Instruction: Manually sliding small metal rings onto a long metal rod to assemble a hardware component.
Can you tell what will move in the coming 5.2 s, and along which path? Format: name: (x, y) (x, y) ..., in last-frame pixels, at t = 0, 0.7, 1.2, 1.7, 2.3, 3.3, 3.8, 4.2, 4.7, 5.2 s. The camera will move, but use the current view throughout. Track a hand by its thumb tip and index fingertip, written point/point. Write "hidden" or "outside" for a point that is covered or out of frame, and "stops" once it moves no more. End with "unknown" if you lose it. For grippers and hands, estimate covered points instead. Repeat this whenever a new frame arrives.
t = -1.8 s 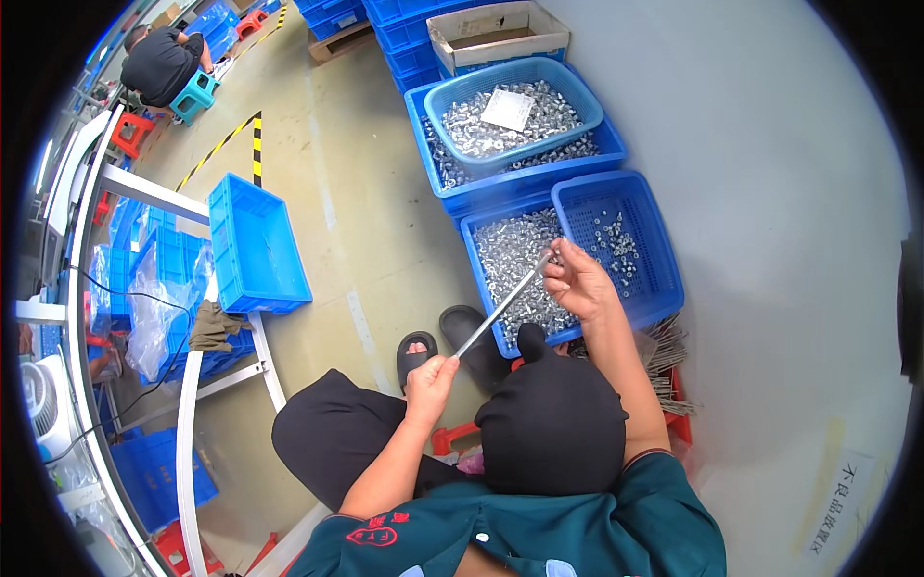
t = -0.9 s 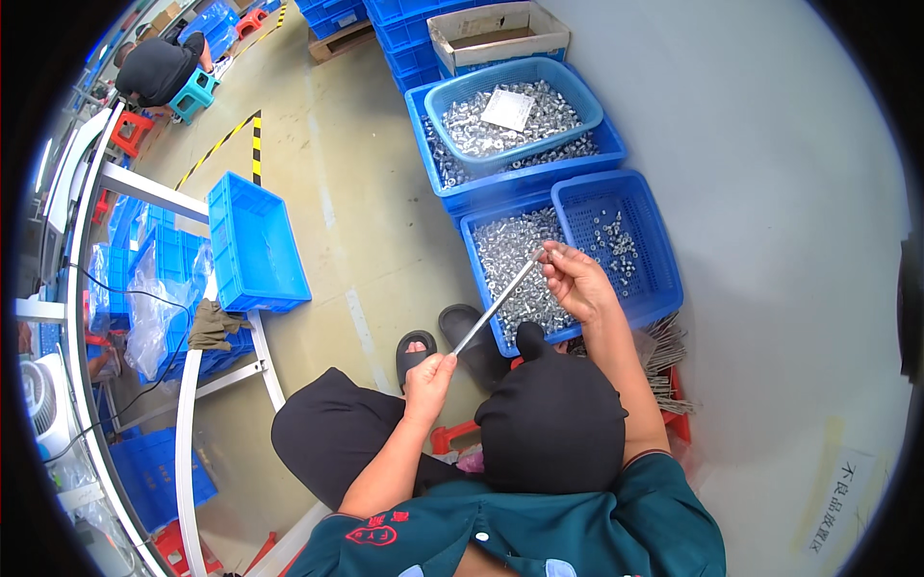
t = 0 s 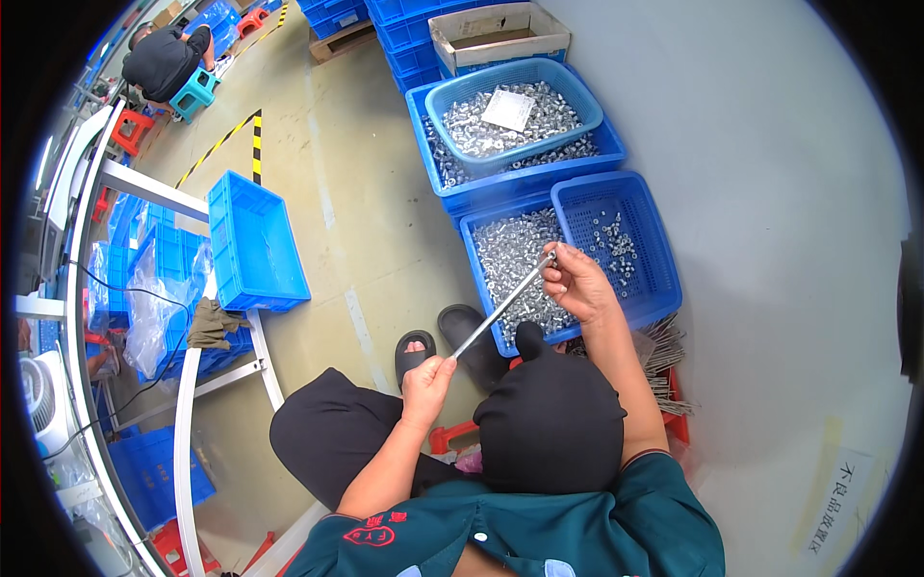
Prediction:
long metal rod: (501, 307) (494, 310) (489, 309) (499, 311) (498, 314) (535, 272) (567, 284) (504, 283) (468, 285) (470, 286)
left hand: (451, 360)/(443, 378) (445, 362)/(437, 377) (448, 360)/(442, 378) (449, 364)/(442, 382) (449, 363)/(441, 380) (483, 314)/(485, 338) (508, 333)/(496, 336) (461, 348)/(465, 357) (434, 350)/(443, 360) (436, 354)/(446, 360)
right hand: (561, 247)/(550, 248) (540, 255)/(537, 259) (531, 275)/(527, 271) (564, 247)/(553, 256) (541, 254)/(545, 266) (536, 318)/(526, 303) (565, 299)/(555, 289) (592, 266)/(595, 251) (519, 298)/(525, 266) (508, 265)/(519, 263)

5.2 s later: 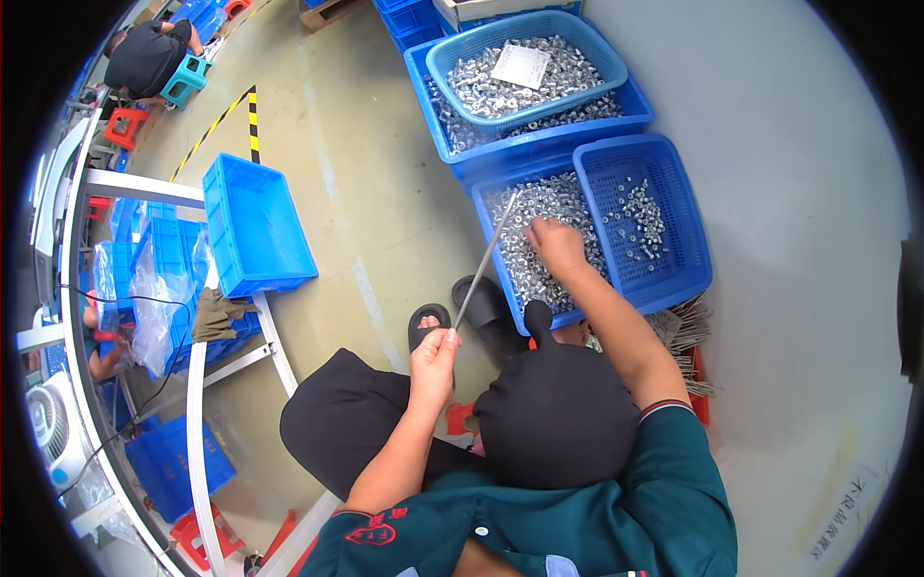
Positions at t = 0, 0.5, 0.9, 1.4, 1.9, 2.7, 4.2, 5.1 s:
long metal rod: (485, 260) (488, 261) (493, 259) (493, 252) (531, 256) (539, 254) (577, 217) (529, 267)
handful of small metal rings: hidden (557, 235) (557, 247) (569, 232) (655, 220) (647, 193) (616, 251) (607, 217)
left hand: (449, 335)/(460, 341) (454, 336)/(464, 346) (457, 332)/(467, 344) (456, 332)/(467, 345) (469, 341)/(477, 354) (461, 329)/(468, 342) (515, 305)/(518, 306) (471, 341)/(474, 342)
right hand: (526, 234)/(537, 232) (557, 209)/(545, 217) (558, 219)/(548, 226) (571, 204)/(560, 211) (654, 173)/(639, 187) (640, 154)/(619, 151) (599, 222)/(580, 220) (601, 177)/(589, 183)

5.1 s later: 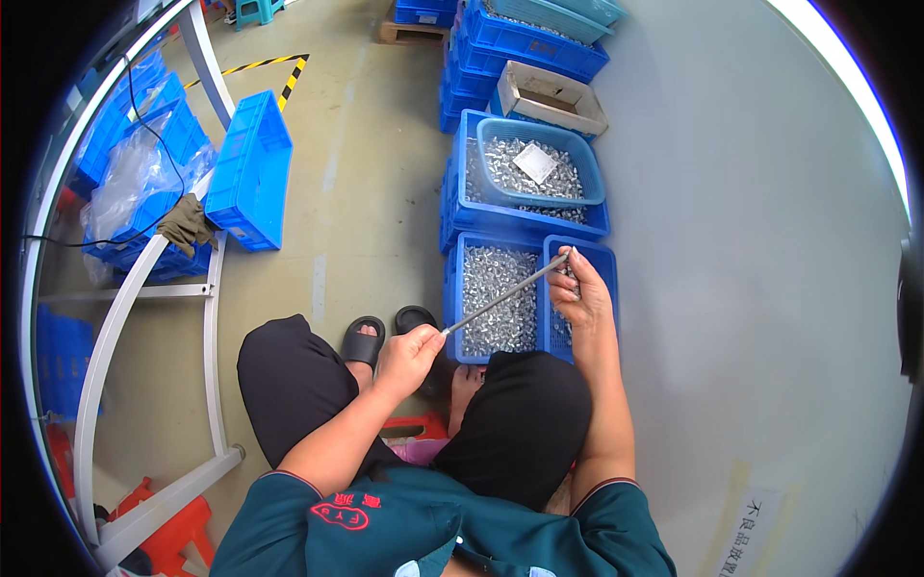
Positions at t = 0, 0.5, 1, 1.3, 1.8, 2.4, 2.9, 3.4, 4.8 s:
long metal rod: (505, 294) (519, 293) (531, 272) (517, 283) (514, 293) (523, 291) (522, 273) (512, 296) (522, 294)
handful of small metal rings: (570, 277) (580, 276) (570, 285) (579, 282) (580, 281) (580, 277) (563, 289) (577, 287) (589, 287)
left hand: (442, 337)/(438, 341) (460, 334)/(454, 342) (470, 317)/(465, 326) (456, 326)/(452, 333) (449, 333)/(443, 339) (464, 331)/(460, 339) (465, 319)/(461, 328) (449, 335)/(443, 342) (456, 333)/(449, 340)
right hand: (575, 250)/(566, 252) (578, 249)/(575, 249) (575, 263)/(557, 261) (584, 256)/(575, 255) (587, 251)/(572, 245) (584, 250)/(574, 246) (564, 265)/(551, 267) (585, 251)/(571, 252) (597, 253)/(581, 252)

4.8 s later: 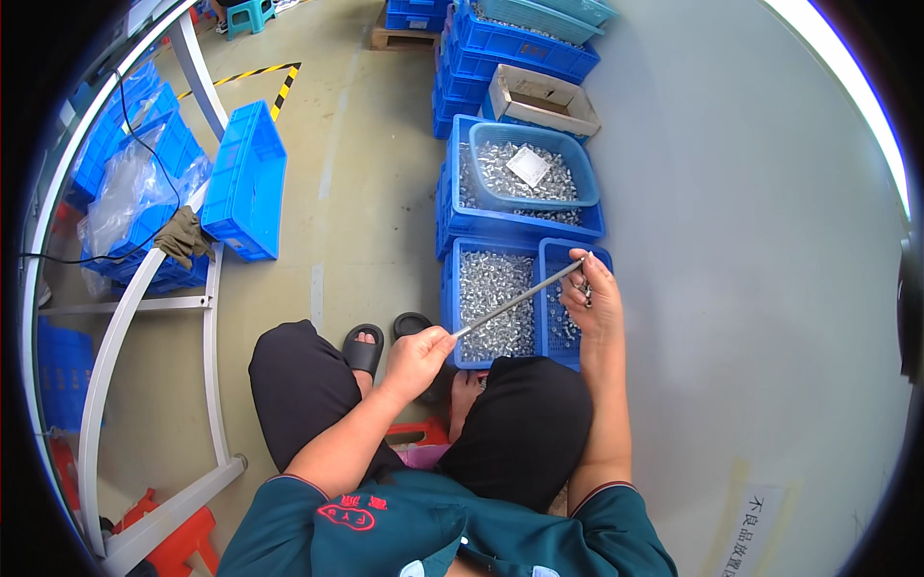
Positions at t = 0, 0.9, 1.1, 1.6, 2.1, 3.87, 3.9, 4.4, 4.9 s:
long metal rod: (518, 299) (511, 287) (506, 295) (506, 301) (505, 301) (493, 297) (493, 297) (501, 305) (502, 303)
handful of small metal rings: (585, 290) (572, 288) (578, 283) (580, 286) (574, 288) (562, 284) (562, 284) (567, 289) (567, 291)
right hand: (591, 255)/(576, 254) (571, 264)/(562, 260) (575, 262)/(570, 253) (581, 255)/(579, 250) (573, 254)/(568, 255) (563, 256)/(554, 257) stops

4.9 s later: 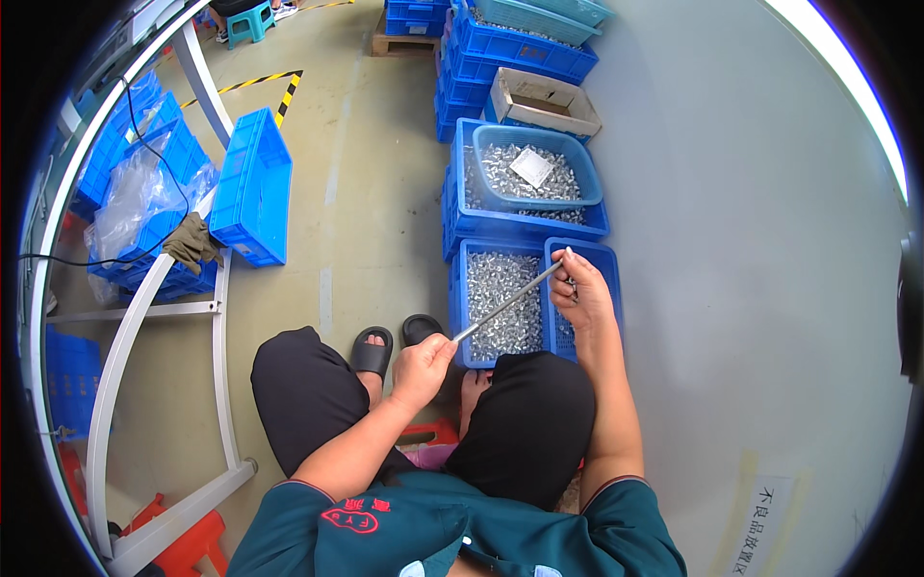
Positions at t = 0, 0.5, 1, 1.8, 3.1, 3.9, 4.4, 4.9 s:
long metal rod: (508, 301) (508, 290) (504, 299) (520, 286) (505, 297) (507, 280) (516, 306) (512, 314)
handful of small metal rings: (572, 287) (572, 285) (575, 289) hidden (577, 289) (561, 303) (587, 307) (588, 306)
right hand: (572, 250)/(561, 253) (572, 257)/(555, 254) (569, 254)/(558, 254) (532, 279)/(523, 279) (578, 255)/(569, 252) (553, 277)/(539, 281) (593, 267)/(580, 273) (576, 269)/(570, 271)

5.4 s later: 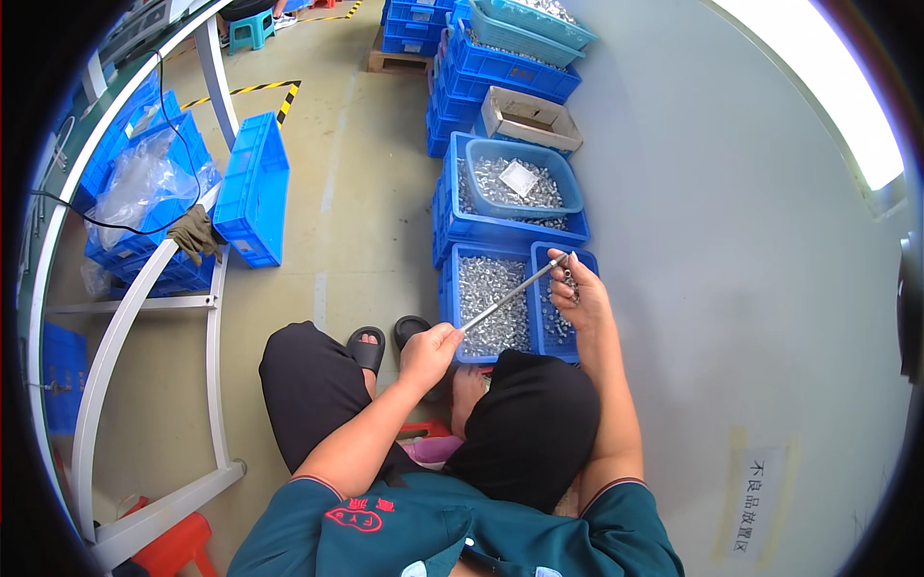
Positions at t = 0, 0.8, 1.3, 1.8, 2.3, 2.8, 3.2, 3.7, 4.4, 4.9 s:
long metal rod: (513, 293) (509, 293) (508, 292) (507, 279) (496, 281) (507, 297) (503, 299) (500, 287) (499, 295) (507, 293)
right hand: (575, 253)/(555, 255) (572, 249)/(554, 250) (576, 249)/(558, 249) (550, 261)/(536, 269) (554, 256)/(543, 257) (578, 247)/(567, 257) (564, 249)/(559, 262) (575, 250)/(566, 251) (556, 251)/(560, 254) (573, 249)/(566, 250)

